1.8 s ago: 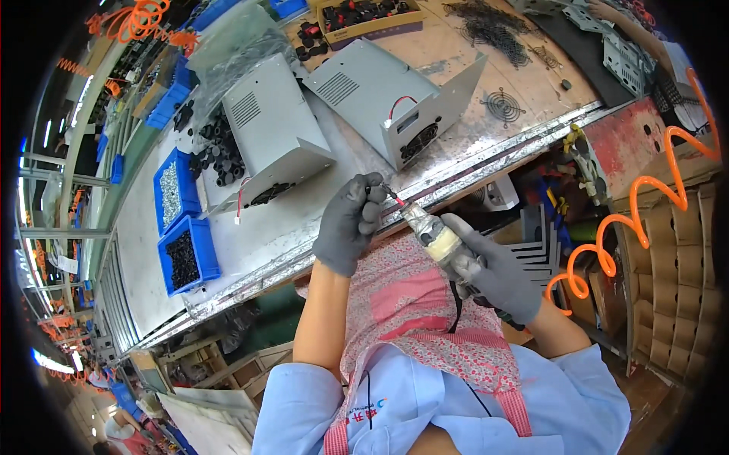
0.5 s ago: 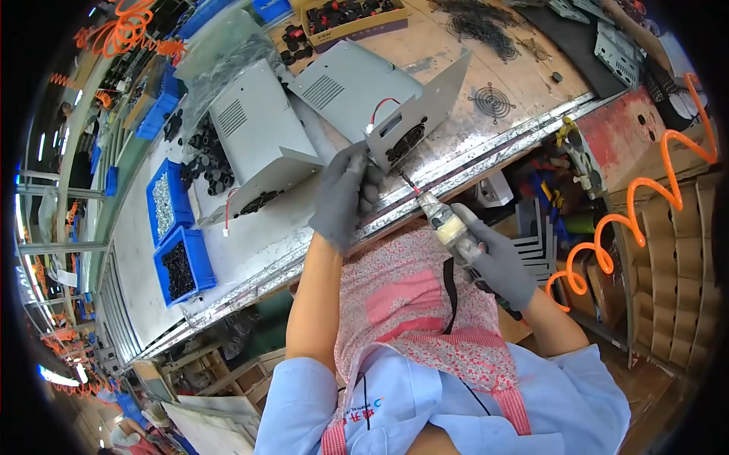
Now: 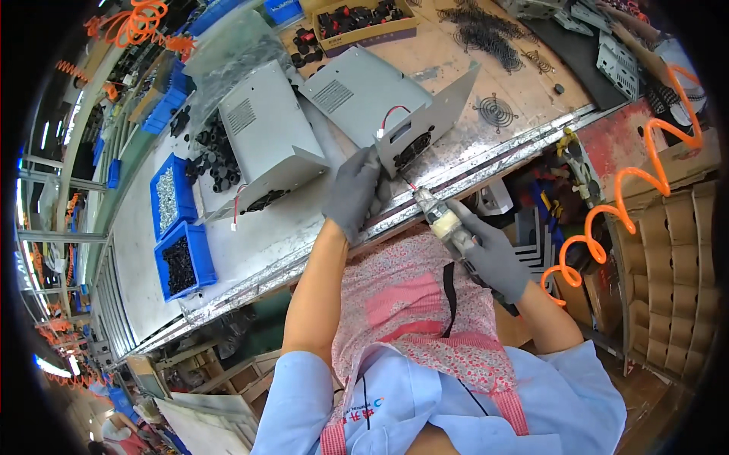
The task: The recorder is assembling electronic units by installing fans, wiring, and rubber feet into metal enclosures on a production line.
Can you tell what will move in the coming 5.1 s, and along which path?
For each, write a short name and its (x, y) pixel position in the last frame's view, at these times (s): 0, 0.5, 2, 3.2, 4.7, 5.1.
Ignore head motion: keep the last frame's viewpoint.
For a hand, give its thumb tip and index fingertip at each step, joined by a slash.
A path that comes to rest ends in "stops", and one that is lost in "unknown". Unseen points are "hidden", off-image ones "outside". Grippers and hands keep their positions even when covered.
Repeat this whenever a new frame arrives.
pneumatic screwdriver: (448, 226) (440, 246) (461, 234) (517, 205) hidden (577, 117)
grey metal enclosure with fan: (390, 106) (389, 107) (389, 107) (374, 112) (369, 122) (366, 119)
left hand: (373, 152)/(388, 163) (348, 179)/(364, 172) (377, 180)/(388, 180) (407, 170)/(385, 144) (391, 197)/(375, 171) (398, 202)/(375, 171)
right hand: (458, 237)/(451, 202) (454, 260)/(444, 221) (471, 249)/(465, 212) (528, 215)/(524, 184) (375, 21)/(377, 18) (350, 40)/(346, 29)

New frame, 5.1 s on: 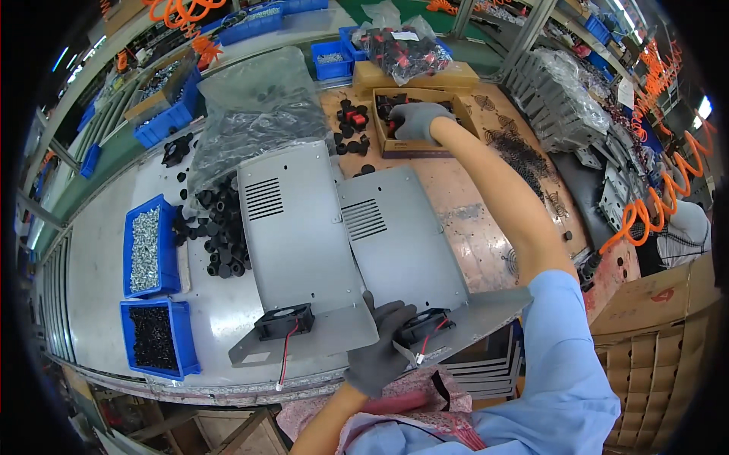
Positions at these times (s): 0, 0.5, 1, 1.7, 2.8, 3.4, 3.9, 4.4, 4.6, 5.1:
grey metal enclosure with fan: (410, 253) (409, 254) (405, 252) (428, 263) (421, 258) (418, 268) stops
grey metal enclosure with fan: (298, 245) (298, 245) (298, 245) (298, 245) (298, 245) (298, 245) (292, 249) (291, 254) (290, 257) (283, 259)
red and black rocker switch: hidden hidden (492, 150) (462, 339) (445, 313) (449, 333) stops
red and black rocker switch: hidden hidden (487, 165) hidden hidden (361, 367) (274, 348) (259, 339) (264, 348) (256, 329)
left hand: (423, 341)/(409, 311) (421, 338)/(410, 312) (415, 331)/(407, 306) (442, 344)/(432, 300) (430, 329)/(408, 288) (326, 376)/(364, 345) (268, 368)/(241, 315) (276, 354)/(257, 310) (271, 355)/(251, 312) (264, 335)/(229, 291)
right hand: (398, 136)/(394, 119) (410, 136)/(397, 129) (504, 152)/(489, 148) (461, 353)/(468, 334) (448, 326)/(470, 303) (355, 382)/(366, 347) (290, 359)/(280, 346) (290, 362)/(272, 350) (280, 363)/(272, 350) (272, 343)/(278, 329)

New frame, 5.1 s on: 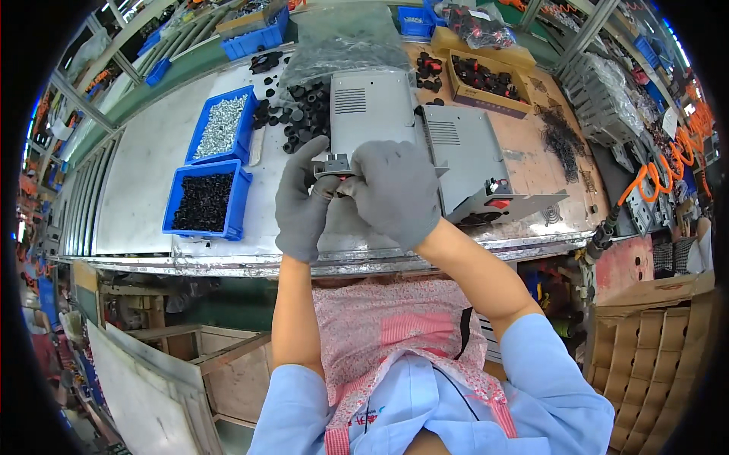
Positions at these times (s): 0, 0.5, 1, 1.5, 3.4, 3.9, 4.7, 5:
grey metal enclosure with fan: (473, 165) (476, 170) (477, 160) (405, 158) (58, 237) stops
grey metal enclosure with fan: (372, 125) (379, 130) (268, 116) (128, 184) (54, 251) stops
red and black rocker switch: (498, 198) (500, 213) (509, 227) (463, 245) hidden hidden hidden hidden
red and black rocker switch: (335, 169) (244, 166) (152, 170) hidden hidden hidden hidden hidden
white plastic board: (142, 392) (142, 392) (142, 392) (142, 392) (142, 392) (142, 392) (141, 449) outside
left hand: (340, 178)/(317, 141) (379, 189)/(380, 160) (193, 166)/(167, 148) (105, 184)/(100, 176) (144, 252)/(140, 254) (206, 281)/(188, 273) (174, 406)/(180, 389) (200, 391)/(217, 380)
right hand: (346, 183)/(360, 164) (514, 223)/(535, 201) (540, 232)/(544, 229) (517, 232)/(510, 230) (380, 240)/(375, 229) (378, 237)/(373, 229) (379, 236)/(374, 229) (344, 252)/(337, 245)

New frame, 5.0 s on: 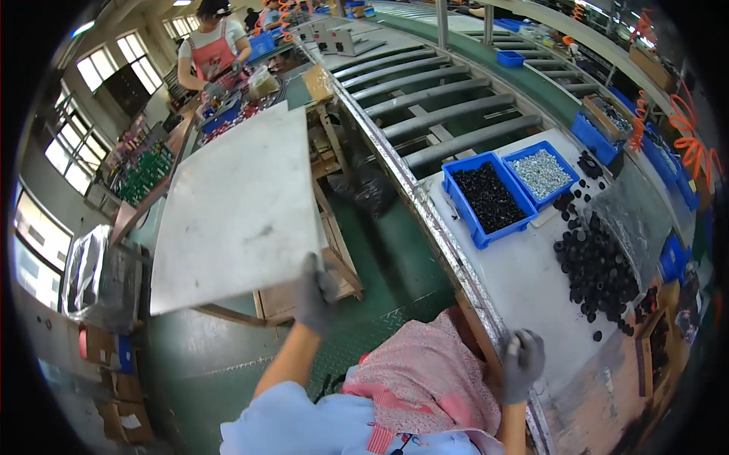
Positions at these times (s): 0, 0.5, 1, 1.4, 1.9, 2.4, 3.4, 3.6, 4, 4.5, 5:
white plastic board: (239, 216) (303, 252) (333, 207) (401, 130) (433, 111) (430, 103) hidden hidden hidden hidden hidden
left hand: (313, 257)/(334, 271) (325, 325)/(332, 333) (318, 230)/(339, 236) (316, 127)/(352, 115) (410, 167)/(398, 148) (419, 152)/(407, 131) (408, 147)/(407, 140) (418, 158)/(416, 149) (529, 225)/(538, 212) (545, 329)/(558, 328) (538, 378)/(554, 378)
right hand: (513, 340)/(516, 332) (432, 308)/(422, 300) (478, 281)/(459, 278) (410, 309)/(396, 294) (495, 316)/(488, 309) (498, 328)/(495, 319) outside outside outside/(418, 453) outside outside

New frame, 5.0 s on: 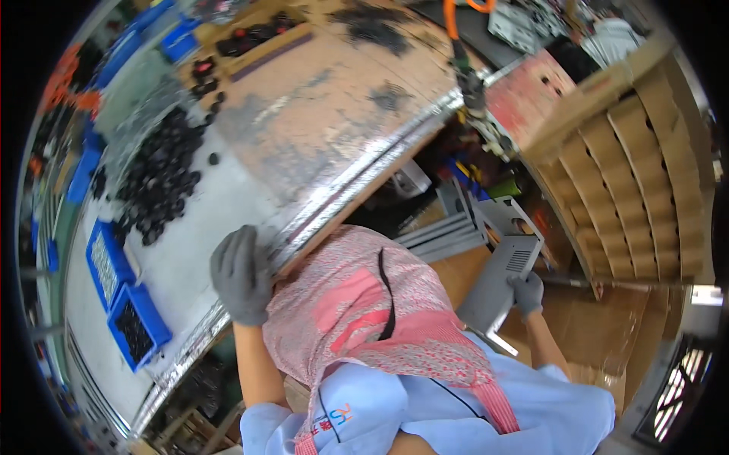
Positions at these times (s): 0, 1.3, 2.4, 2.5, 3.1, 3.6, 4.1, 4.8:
grey vented metal panel: (503, 271) (218, 185) (308, 148) stops
grey vented metal panel: hidden (373, 215) (383, 99) (377, 93) stops
black rubber feet: hidden hidden hidden hidden (178, 204) (188, 187) (188, 200) (221, 152)
black rubber feet: hidden hidden hidden hidden (198, 183) (211, 167) (218, 155) (314, 82)
left hand: (255, 250)/(249, 230) (190, 272)/(182, 254) (400, 224)/(397, 202) (317, 219)/(311, 199) (189, 209)/(164, 197) (158, 183)/(173, 164) (162, 186)/(170, 177) (230, 155)/(223, 154)
right hand: (511, 276)/(515, 270) (458, 125)/(456, 157) (416, 124)/(410, 116) (361, 138)/(354, 130) (207, 203)/(195, 162) (200, 156)/(197, 147) (201, 137)/(203, 130) (312, 89)/(309, 76)

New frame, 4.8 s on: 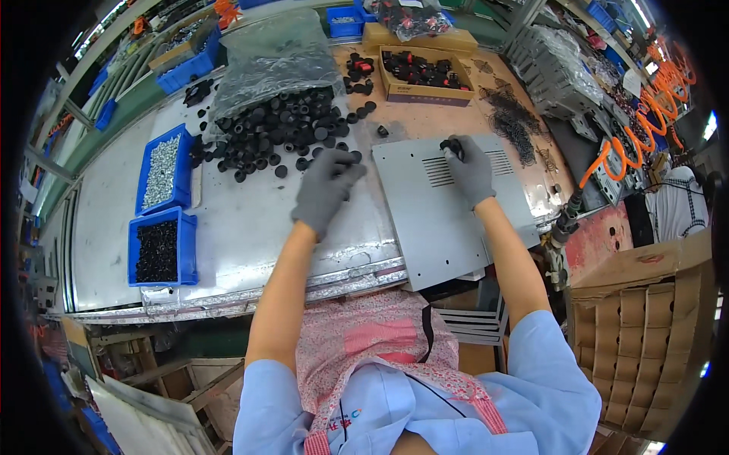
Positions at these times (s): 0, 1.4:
black rubber feet: (351, 159) (400, 170)
black rubber feet: (451, 147) (498, 137)
left hand: (360, 169)/(350, 161) (407, 188)/(397, 175)
right hand: (447, 152)/(449, 138) (491, 138)/(496, 129)

